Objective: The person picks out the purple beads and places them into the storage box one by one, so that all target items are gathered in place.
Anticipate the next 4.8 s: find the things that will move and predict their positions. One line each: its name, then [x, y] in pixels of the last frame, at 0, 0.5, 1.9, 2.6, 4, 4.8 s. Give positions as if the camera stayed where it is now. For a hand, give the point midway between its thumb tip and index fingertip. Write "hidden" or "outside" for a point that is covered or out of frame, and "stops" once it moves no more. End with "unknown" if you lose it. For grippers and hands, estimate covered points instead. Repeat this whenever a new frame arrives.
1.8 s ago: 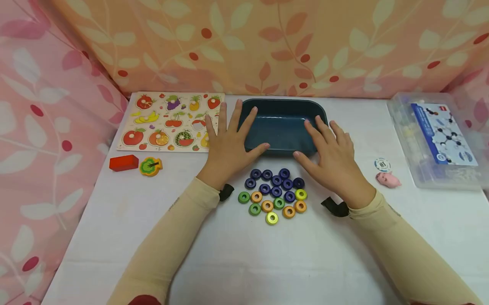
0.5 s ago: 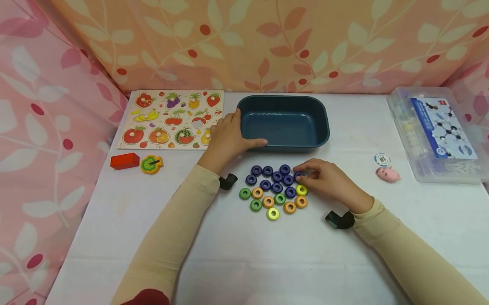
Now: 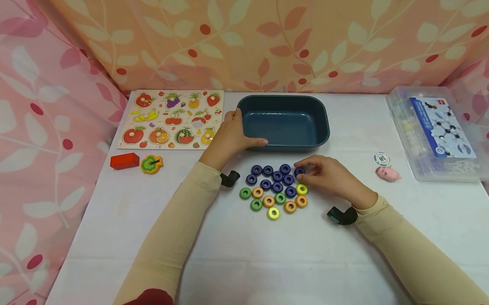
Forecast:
purple ring bead: [300, 172] [287, 119] [274, 120] stops
purple ring bead: [285, 169] [285, 169] [285, 169] [283, 149] [264, 117] [264, 117]
purple ring bead: [267, 170] [267, 170] [267, 170] [267, 170] [268, 170] [282, 128]
right hand: [296, 173] [282, 120] [284, 169] [281, 148] [268, 167] [278, 129]

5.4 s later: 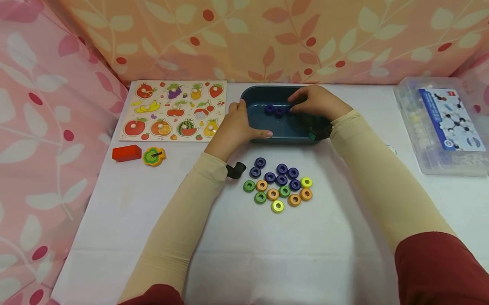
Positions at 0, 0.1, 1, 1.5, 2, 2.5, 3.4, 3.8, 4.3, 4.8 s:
purple ring bead: [282, 169] [282, 169] [282, 167] [285, 163] [306, 101] [308, 109] stops
purple ring bead: [293, 173] [293, 173] [293, 173] [293, 173] [293, 173] [293, 173] [291, 175] [290, 173] [297, 110] [293, 120]
right hand: [288, 105] [290, 105] [277, 170] [279, 164] [298, 102] [298, 104] [289, 175] [288, 175] [293, 112] [289, 115]

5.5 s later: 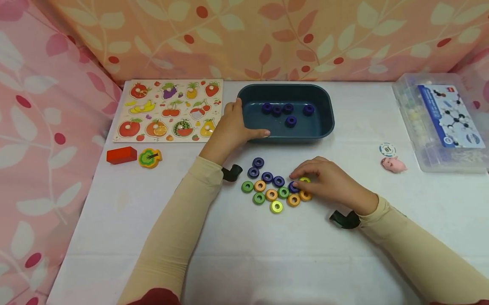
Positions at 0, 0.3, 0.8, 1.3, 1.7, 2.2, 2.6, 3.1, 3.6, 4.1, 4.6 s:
purple ring bead: [293, 187] [293, 184] [291, 125] [282, 119] stops
purple ring bead: [278, 181] [278, 181] [278, 181] [278, 181] [278, 181] [279, 179] [290, 131] [271, 117] [269, 121] stops
purple ring bead: [267, 177] [267, 177] [267, 177] [267, 177] [267, 177] [267, 177] [267, 177] [267, 177] [267, 177] [267, 177] [295, 129]
right hand: [292, 184] [289, 187] [289, 128] [276, 117] [280, 143] [273, 183] [284, 133] [266, 115] [270, 163] [262, 181] [292, 131]

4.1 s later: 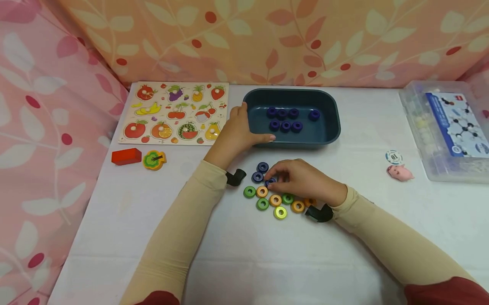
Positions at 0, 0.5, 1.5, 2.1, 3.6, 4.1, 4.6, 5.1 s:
purple ring bead: [271, 181] [301, 134] [304, 113] stops
purple ring bead: [262, 167] [262, 167] [262, 167] [262, 166] [314, 122] stops
right hand: [267, 186] [298, 136] [293, 129] [259, 169] [307, 115] [292, 135] [253, 180] [262, 175]

